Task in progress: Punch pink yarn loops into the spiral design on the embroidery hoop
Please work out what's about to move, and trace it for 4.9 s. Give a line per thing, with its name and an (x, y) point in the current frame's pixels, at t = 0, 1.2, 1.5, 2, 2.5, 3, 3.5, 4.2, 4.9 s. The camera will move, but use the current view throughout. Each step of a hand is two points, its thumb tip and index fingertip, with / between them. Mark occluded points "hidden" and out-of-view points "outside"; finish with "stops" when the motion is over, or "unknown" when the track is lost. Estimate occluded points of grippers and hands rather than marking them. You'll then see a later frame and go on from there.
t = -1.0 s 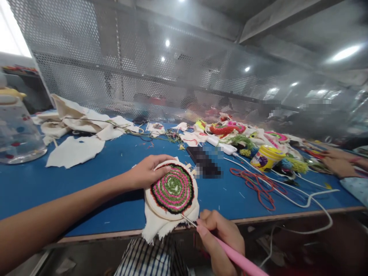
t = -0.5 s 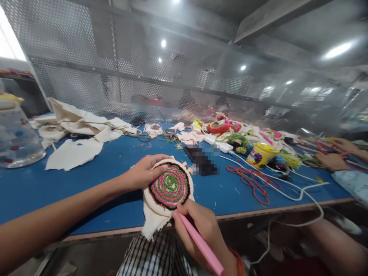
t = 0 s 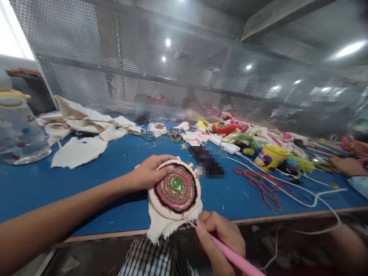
pink punch needle: (229, 253) (211, 254) (207, 253) (206, 255) (219, 258) (203, 254) (187, 250) (210, 232) (230, 245)
left hand: (176, 168)/(180, 163) (177, 167)/(181, 161) (176, 168)/(181, 161) (177, 167)/(181, 161) (176, 166)/(180, 161) (177, 166)/(181, 160) (179, 167)/(181, 162) (177, 167)/(168, 159) (178, 165)/(172, 159)
right hand: (199, 227)/(209, 246) (185, 225)/(186, 237) (186, 224)/(188, 234) (185, 226)/(186, 238) (193, 225)/(201, 249) (183, 227)/(185, 239) (173, 219)/(174, 226) (189, 211)/(190, 216) (203, 217)/(212, 238)

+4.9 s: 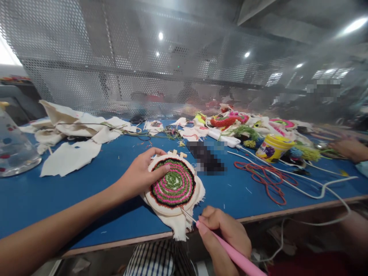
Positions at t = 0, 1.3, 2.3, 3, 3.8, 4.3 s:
pink punch needle: (230, 251) (227, 254) (215, 248) (232, 253) (228, 253) (215, 254)
right hand: (200, 220)/(211, 243) (194, 218)/(202, 236) (183, 218)/(187, 229) (196, 218)/(206, 238) (189, 217)/(195, 234) (181, 217)/(183, 231)

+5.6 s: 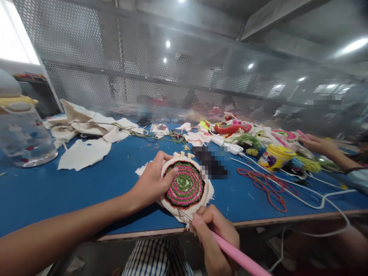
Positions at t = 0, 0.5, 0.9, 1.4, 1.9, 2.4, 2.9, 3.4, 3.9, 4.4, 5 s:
embroidery hoop with spiral design on white cloth: (183, 186) (183, 185) (177, 179) (177, 184) stops
pink punch needle: (230, 249) (205, 243) (205, 230) (211, 252) (223, 254) (235, 257) (213, 253) (224, 250) (225, 252) (222, 252) (214, 250)
left hand: (178, 168)/(174, 165) (175, 169)/(172, 164) (167, 167)/(164, 149) (175, 160)/(172, 160) (174, 160)/(172, 161) (174, 160)/(172, 162) (174, 158)/(169, 165) (171, 158)/(166, 165) (171, 159)/(167, 165) (172, 160)/(167, 167) (173, 160)/(167, 168)
right hand: (196, 216)/(201, 238) (180, 214)/(181, 218) (184, 210)/(183, 210) (190, 218)/(192, 233) (195, 218)/(204, 240) (204, 219)/(215, 246) (188, 217)/(189, 231) (195, 217)/(204, 235) (195, 217)/(202, 237) (195, 219)/(204, 240) (188, 218)/(195, 236)

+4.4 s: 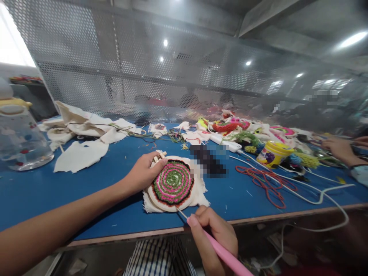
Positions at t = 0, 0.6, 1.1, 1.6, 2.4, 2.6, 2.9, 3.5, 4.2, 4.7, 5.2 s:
pink punch needle: (220, 250) (211, 248) (195, 223) (205, 216) (218, 234) (229, 241) (235, 244) (231, 238) (201, 228) (234, 246) (219, 240)
left hand: (169, 159)/(165, 166) (169, 159)/(164, 168) (170, 159)/(166, 166) (164, 159)/(167, 159) (174, 168)/(163, 164) (173, 167)/(164, 163) (173, 167)/(164, 164) (173, 167)/(165, 164) (173, 168)/(164, 169) stops
right hand: (193, 218)/(201, 239) (185, 217)/(192, 234) (177, 203)/(181, 211) (186, 199)/(185, 200) (191, 206)/(199, 220) (197, 208)/(205, 226) (201, 210)/(212, 230) (197, 208)/(206, 226) (184, 207)/(188, 213) (199, 211)/(210, 231) (191, 213)/(197, 228)

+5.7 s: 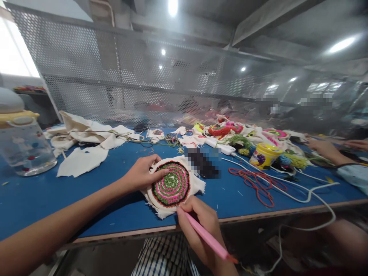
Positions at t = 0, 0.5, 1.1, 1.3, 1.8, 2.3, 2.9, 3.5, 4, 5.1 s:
pink punch needle: (204, 233) (216, 240) (192, 231) (201, 243) (211, 246) (208, 243) (197, 247) (202, 248) (198, 249) (186, 243)
right hand: (178, 208)/(183, 220) (186, 213)/(194, 229) (174, 212)/(174, 220) (179, 215)/(182, 226) (182, 216)/(188, 232) (180, 214)/(186, 228) (173, 221)/(176, 231) (181, 221)/(187, 240) (178, 223)/(183, 240) (169, 215)/(170, 223)

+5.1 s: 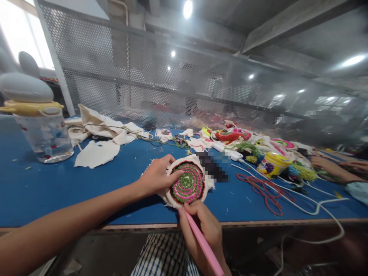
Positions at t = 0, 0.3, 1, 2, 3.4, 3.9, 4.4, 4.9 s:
embroidery hoop with spiral design on white cloth: (187, 182) (187, 185) (187, 182) (182, 179) stops
pink punch needle: (202, 242) (216, 247) (191, 229) (211, 231) (215, 235) (220, 236) (222, 237) (216, 238)
right hand: (185, 213)/(186, 221) (195, 219)/(199, 236) (181, 205)/(180, 216) (190, 207)/(195, 220) (194, 209)/(198, 223) (195, 210)/(199, 224) (197, 209)/(201, 225) (193, 211)/(197, 224)

